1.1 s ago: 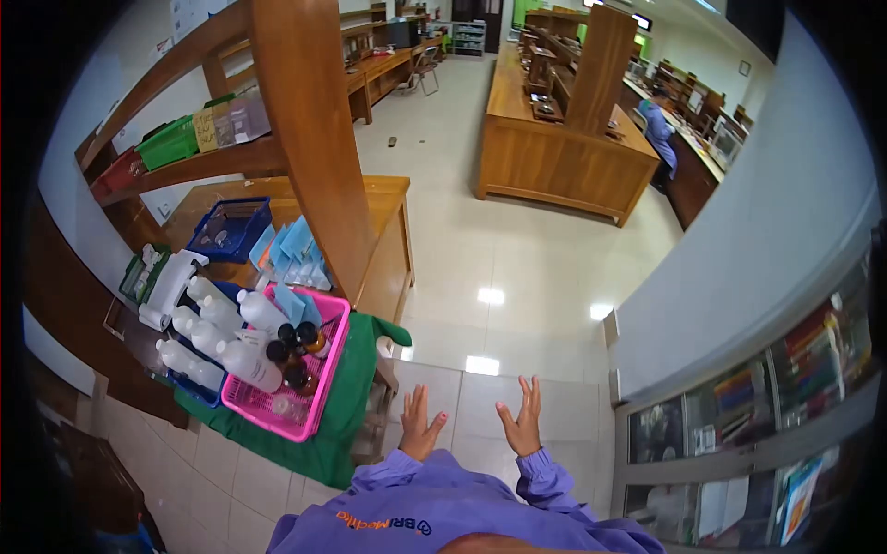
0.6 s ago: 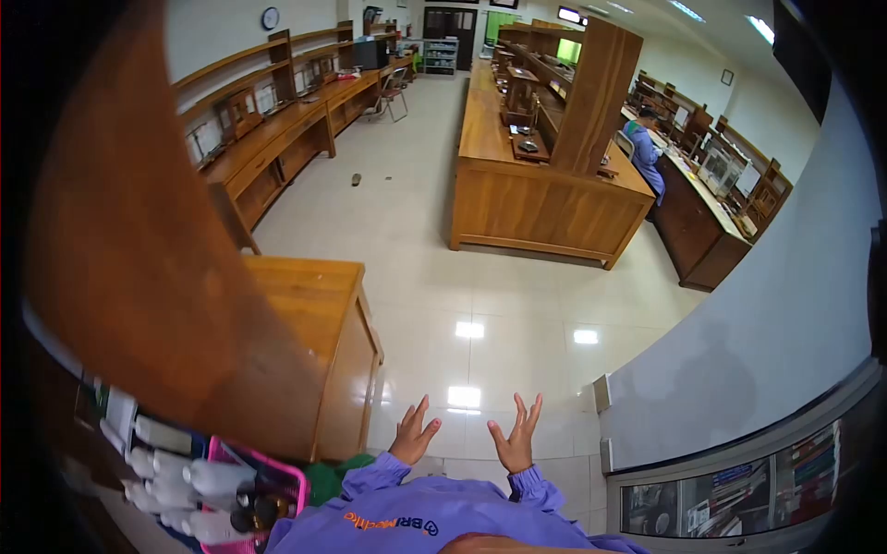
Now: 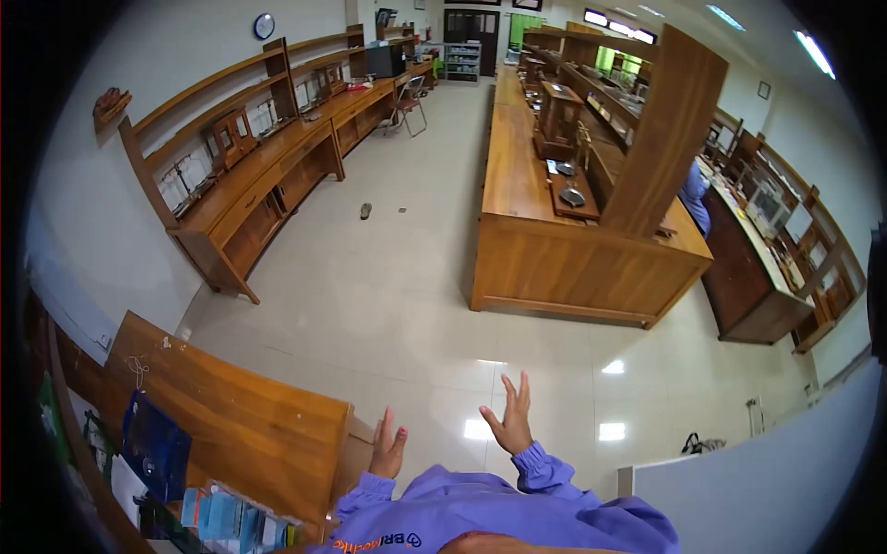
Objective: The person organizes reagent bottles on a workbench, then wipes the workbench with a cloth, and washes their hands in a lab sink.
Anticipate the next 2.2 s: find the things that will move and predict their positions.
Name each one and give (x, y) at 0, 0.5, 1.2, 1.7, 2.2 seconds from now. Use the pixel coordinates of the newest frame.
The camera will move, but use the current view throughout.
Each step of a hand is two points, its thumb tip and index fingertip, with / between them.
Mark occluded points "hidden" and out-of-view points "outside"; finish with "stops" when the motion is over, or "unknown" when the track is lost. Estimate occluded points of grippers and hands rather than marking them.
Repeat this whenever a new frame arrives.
left hand: (404, 429)/(387, 410) (410, 241)/(399, 242) (406, 147)/(397, 151) (396, 119)/(390, 121) (389, 101)/(385, 103)
right hand: (482, 410)/(506, 379) (460, 246)/(476, 225) (432, 142)/(439, 133) (413, 117)/(419, 112) (405, 97)/(411, 98)

